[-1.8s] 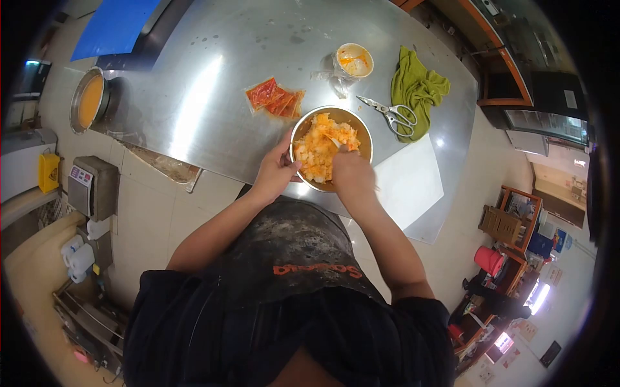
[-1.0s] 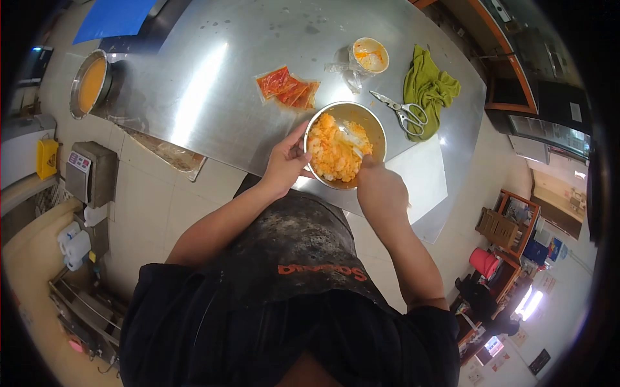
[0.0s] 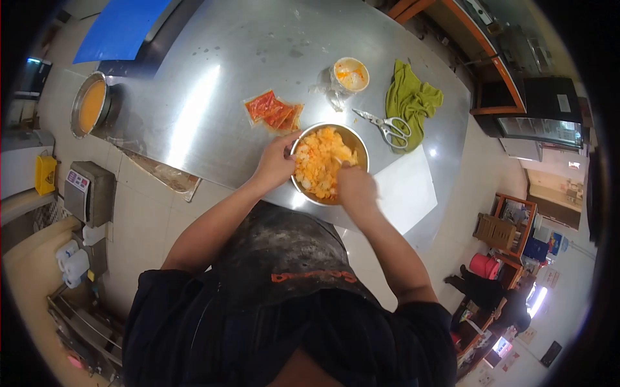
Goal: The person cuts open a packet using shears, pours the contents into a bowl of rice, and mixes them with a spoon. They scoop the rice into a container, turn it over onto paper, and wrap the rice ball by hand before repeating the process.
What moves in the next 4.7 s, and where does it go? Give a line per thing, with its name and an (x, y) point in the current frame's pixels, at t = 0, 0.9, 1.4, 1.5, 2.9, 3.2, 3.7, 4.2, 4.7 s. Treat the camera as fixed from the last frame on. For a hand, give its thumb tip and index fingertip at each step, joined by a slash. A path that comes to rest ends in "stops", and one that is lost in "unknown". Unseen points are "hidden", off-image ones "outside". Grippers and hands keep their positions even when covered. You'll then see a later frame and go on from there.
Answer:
steel mixing bowl of rice: (329, 164) (334, 174) (335, 175) (336, 174) (334, 168) (333, 169) (333, 163) (334, 161) (337, 158)
plastic rice spoon: (344, 160) (331, 188) (353, 153) (348, 143) (338, 153) (339, 166) (338, 176) (353, 155) (330, 172)
left hand: (290, 156)/(299, 132) (314, 141)/(324, 131) (309, 201)/(303, 194) (308, 198)/(302, 191) (294, 164)/(299, 144) (294, 162)/(298, 143) (302, 181)/(295, 156) (300, 174)/(294, 155) (303, 173)/(299, 155)
right hand: (349, 175)/(351, 176) (347, 203)/(347, 198) (370, 165)/(370, 162) (358, 157)/(356, 151) (350, 162)/(351, 154) (351, 186)/(352, 172) (346, 194)/(346, 196) (343, 180)/(348, 178) (340, 190)/(340, 189)

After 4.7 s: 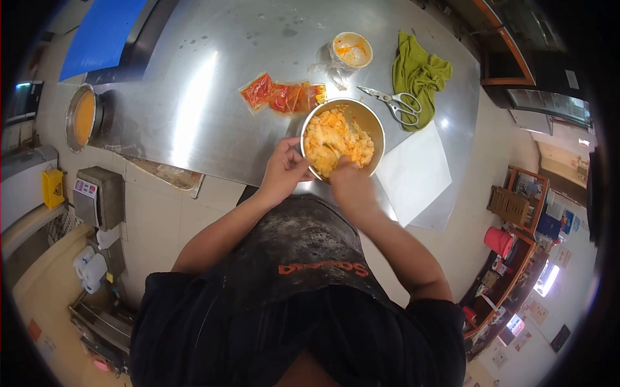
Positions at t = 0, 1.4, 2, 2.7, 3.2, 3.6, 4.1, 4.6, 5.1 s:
steel mixing bowl of rice: (343, 141) (346, 134) (344, 129) (339, 138) (335, 144) (337, 141) (338, 141) (341, 139) (343, 128)
plastic rice spoon: (336, 158) (354, 126) (340, 150) (365, 119) (333, 153) (339, 153) (322, 155) (360, 147) (348, 132)
left hand: (308, 160)/(302, 141) (317, 160)/(309, 141) (313, 152)/(305, 133) (303, 150)/(300, 127) (296, 145)/(297, 124) (297, 151)/(293, 125) (309, 167)/(300, 132) (314, 168)/(304, 133) (317, 156)/(304, 123)
right hand: (348, 177)/(348, 175) (357, 148)/(358, 148) (352, 164)/(353, 163) (374, 130)/(374, 132) (356, 168)/(351, 155) (358, 171)/(359, 168) (332, 171)/(333, 168) (366, 168)/(367, 168) (345, 158)/(351, 154)

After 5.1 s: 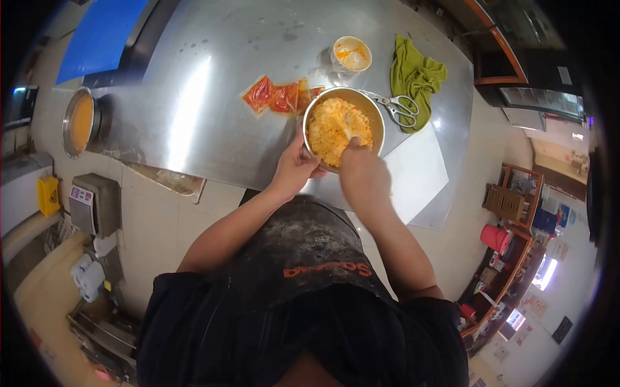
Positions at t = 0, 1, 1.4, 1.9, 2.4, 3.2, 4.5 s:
steel mixing bowl of rice: (344, 131) (337, 137) (331, 147) (339, 154) (343, 152) (347, 155) (345, 146)
plastic rice spoon: (350, 134) (345, 131) (337, 129) (329, 162) (351, 154) (348, 161) (364, 157)
left hand: (319, 158)/(305, 126) (306, 159)/(295, 126) (298, 160)/(294, 125) (304, 167)/(302, 133) (307, 169)/(304, 135) (311, 158)/(315, 127) (308, 108)/(303, 71)
right hand: (348, 159)/(353, 155) (358, 145)/(359, 146) (346, 140)/(343, 129) (346, 174)/(349, 171) (354, 171)/(359, 169) (352, 185)/(353, 184) (370, 182)/(375, 166)

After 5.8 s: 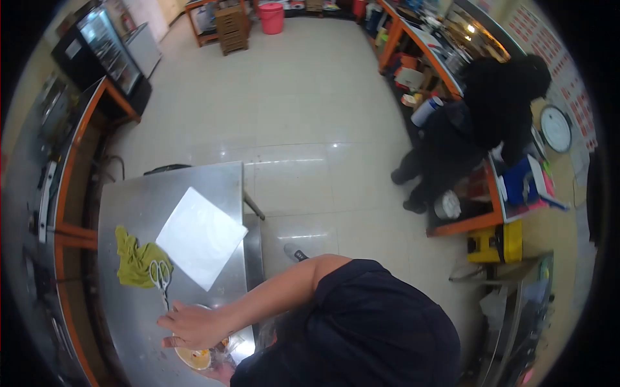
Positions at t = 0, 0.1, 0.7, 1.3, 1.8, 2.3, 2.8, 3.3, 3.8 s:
plastic rice spoon: hidden hidden (186, 329) (183, 331) (191, 325) (192, 328) (181, 354) (173, 330) (206, 324)
small plastic-lined cup: (194, 355) (198, 358) (231, 373) (220, 371) (218, 369) (210, 372) (182, 350) (195, 369) (213, 370)
left hand: (173, 382)/(167, 347) outside/(175, 354) outside/(220, 365) (215, 380)/(208, 364) (212, 378)/(208, 362) (204, 385)/(201, 368) (173, 363)/(169, 345) (188, 382)/(183, 364) (212, 386)/(204, 369)
right hand: (165, 341)/(162, 322) (170, 330)/(160, 310) (208, 319)/(201, 311) (186, 321)/(186, 315) (194, 319)/(191, 316) (194, 320)/(192, 318) (195, 338)/(185, 338) (184, 319)/(177, 319) (208, 316)/(207, 313)

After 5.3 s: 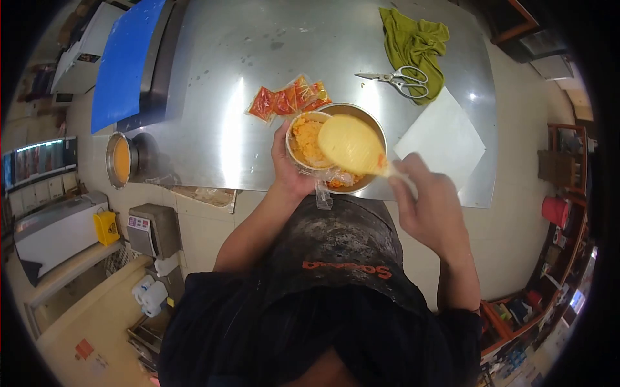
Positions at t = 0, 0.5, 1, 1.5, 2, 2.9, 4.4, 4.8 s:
plastic rice spoon: (373, 159) (352, 152) (352, 160) (324, 157) (354, 153) stops
small plastic-lined cup: (312, 142) (317, 147) (313, 143) (302, 143) (304, 151) (468, 154) (449, 126) (401, 111)
white wrapping paper: (441, 141) (441, 141) (441, 141) (441, 141) (441, 141) (456, 146) (456, 150) (452, 150)
orange rice ball: hidden hidden hidden hidden (284, 154) (438, 142) (452, 151) (452, 151)
left hand: (286, 122)/(322, 113) (284, 127)/(324, 116) (284, 126)/(315, 115) (269, 126)/(300, 112) (257, 157)/(288, 125) (461, 151)/(455, 133) (444, 122)/(442, 110) (399, 111)/(368, 116)
right hand: (395, 184)/(398, 165) (369, 172)/(373, 167) (367, 185)/(376, 176) (328, 180)/(335, 178) (414, 170)/(410, 158) (471, 179)/(482, 157) (477, 190)/(483, 172) (480, 194)/(477, 185)

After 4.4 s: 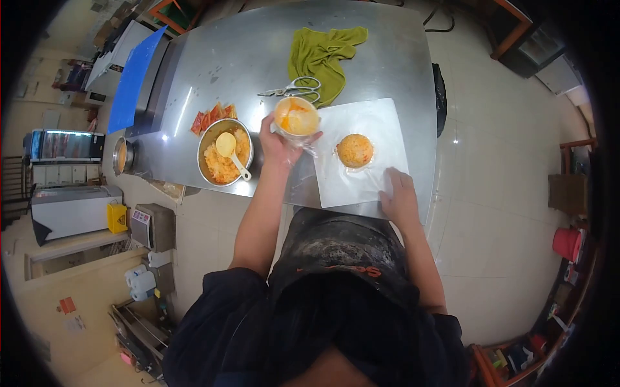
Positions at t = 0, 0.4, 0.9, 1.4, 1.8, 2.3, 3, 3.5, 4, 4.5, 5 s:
small plastic-lined cup: (296, 118) (280, 118) (273, 124) stops
left hand: (282, 115)/(300, 106) (274, 118)/(258, 126) (340, 208)/(345, 187) (332, 204)/(340, 191) (323, 190)/(323, 182) (314, 167)/(314, 162) (355, 184)/(361, 163) (362, 190)/(373, 167) (357, 186)/(366, 162) (351, 184)/(356, 165) (342, 176)/(340, 158)
right hand: (385, 196)/(391, 172) (397, 202)/(386, 190) (388, 186)/(385, 171) (401, 193)/(394, 175) (401, 195)/(401, 184) (403, 172)/(410, 158) (392, 137)/(392, 114) (384, 141)/(383, 129) (358, 124)/(357, 122) (372, 169)/(357, 151) (373, 181)/(371, 165)

